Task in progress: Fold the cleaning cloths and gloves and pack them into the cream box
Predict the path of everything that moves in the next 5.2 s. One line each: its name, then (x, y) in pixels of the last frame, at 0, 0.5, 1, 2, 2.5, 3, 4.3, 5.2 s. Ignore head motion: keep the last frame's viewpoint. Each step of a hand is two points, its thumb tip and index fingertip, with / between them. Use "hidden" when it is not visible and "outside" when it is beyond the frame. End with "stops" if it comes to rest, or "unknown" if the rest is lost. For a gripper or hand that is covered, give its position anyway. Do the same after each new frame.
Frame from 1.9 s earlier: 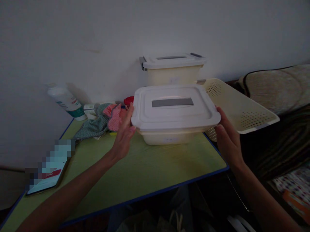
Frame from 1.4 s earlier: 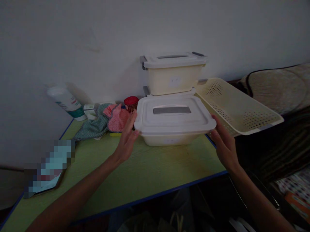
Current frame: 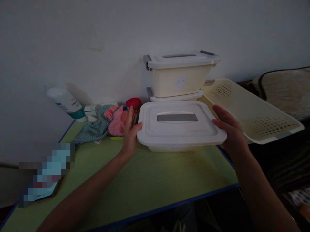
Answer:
left hand: (141, 122)/(134, 105) (142, 122)/(138, 108) (143, 122)/(136, 106) (147, 125)/(135, 103) (146, 126)/(135, 102) (147, 126)/(135, 101) (143, 142)/(152, 123) (148, 139)/(147, 124)
right hand: (211, 119)/(213, 107) (210, 118)/(217, 110) (209, 119)/(214, 108) (208, 121)/(212, 107) (208, 121)/(208, 106) (208, 122)/(205, 107) (236, 130)/(211, 109) (207, 138)/(206, 116)

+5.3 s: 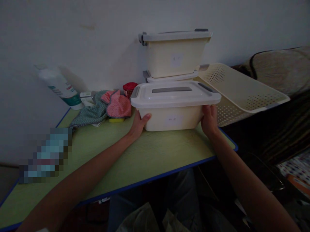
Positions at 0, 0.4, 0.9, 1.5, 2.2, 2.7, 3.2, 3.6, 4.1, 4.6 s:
white lid with grey handle: (173, 92) (172, 94) (174, 96) (174, 98) (175, 103) stops
large cream storage box: (175, 58) (175, 58) (175, 58) (175, 58) (175, 58) (176, 59) (177, 53) (181, 44) (181, 54) (177, 60)
large white lid with grey handle: (176, 34) (176, 34) (176, 34) (176, 34) (176, 34) (176, 34) (177, 24) (184, 2) (181, 16) (178, 35)
left hand: (147, 113)/(147, 105) (147, 114)/(148, 108) (157, 120)/(152, 106) (159, 121)/(153, 106) (132, 91)/(120, 70) (163, 70)/(157, 57) (160, 66)/(154, 48) (159, 63)/(152, 40) (160, 70)/(151, 50) (163, 73)/(152, 58)
right hand: (205, 104)/(201, 91) (207, 105)/(200, 92) (208, 105)/(201, 95) (212, 105)/(203, 96) (226, 65)/(219, 65) (190, 61)/(191, 58) (189, 58)/(192, 50) (197, 55)/(200, 44) (197, 60)/(197, 52) (192, 64)/(192, 59)

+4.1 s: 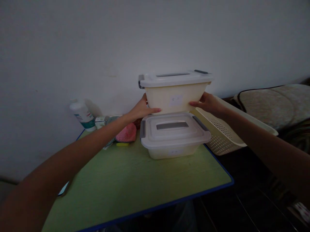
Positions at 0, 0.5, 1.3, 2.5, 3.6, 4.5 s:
white lid with grey handle: (173, 128) (173, 128) (173, 128) (173, 128) (173, 128) (175, 117)
small cream storage box: (173, 151) (173, 151) (173, 151) (173, 151) (173, 151) (174, 127)
medium cream lidded box: (171, 111) (171, 111) (175, 103) (178, 128) (179, 125) (178, 104)
large cream storage box: (176, 99) (175, 98) (180, 80) (185, 63) (188, 65) (183, 65)
large white lid with grey handle: (175, 77) (175, 83) (181, 57) (186, 15) hidden (185, 38)
left hand: (160, 110)/(154, 94) (163, 108)/(155, 96) (164, 99)/(159, 85) (151, 111)/(155, 93) (160, 111)/(160, 96) (162, 92)/(161, 84)
right hand: (188, 104)/(188, 97) (186, 102)/(186, 97) (194, 88)/(193, 83) (211, 84)/(206, 84) (205, 97)/(204, 95) (195, 85)/(196, 84)

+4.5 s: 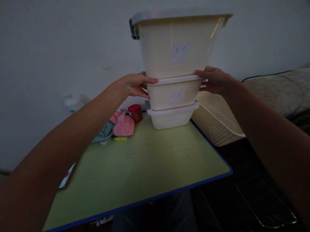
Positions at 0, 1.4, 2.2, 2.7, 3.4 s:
white lid with grey handle: (173, 110) (170, 101) (170, 101) (170, 101) hidden
small cream storage box: (172, 119) (170, 110) (170, 110) (170, 110) hidden
medium cream lidded box: (174, 93) (173, 84) (171, 82) stops
large cream storage box: (179, 49) (175, 49) (182, 29) (190, 2) (157, 142)
large white lid with grey handle: (180, 15) (176, 24) outside (169, 57) (157, 117)
left hand: (157, 82)/(156, 74) (159, 79)/(154, 68) (161, 36)/(153, 22) (131, 32)/(128, 9) (136, 145)/(131, 132)
right hand: (193, 72)/(195, 72) (188, 69)/(192, 65) (201, 40)/(202, 29) (248, 25)/outside (174, 146)/(181, 125)

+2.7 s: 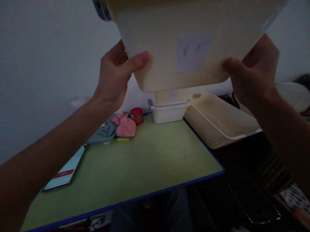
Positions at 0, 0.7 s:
large cream storage box: (190, 44) (159, 142)
large white lid with grey handle: (172, 70) (159, 119)
left hand: (150, 59)/(149, 45) (140, 144)/(135, 132)
right hand: (227, 61)/(232, 36) (174, 145)/(180, 127)

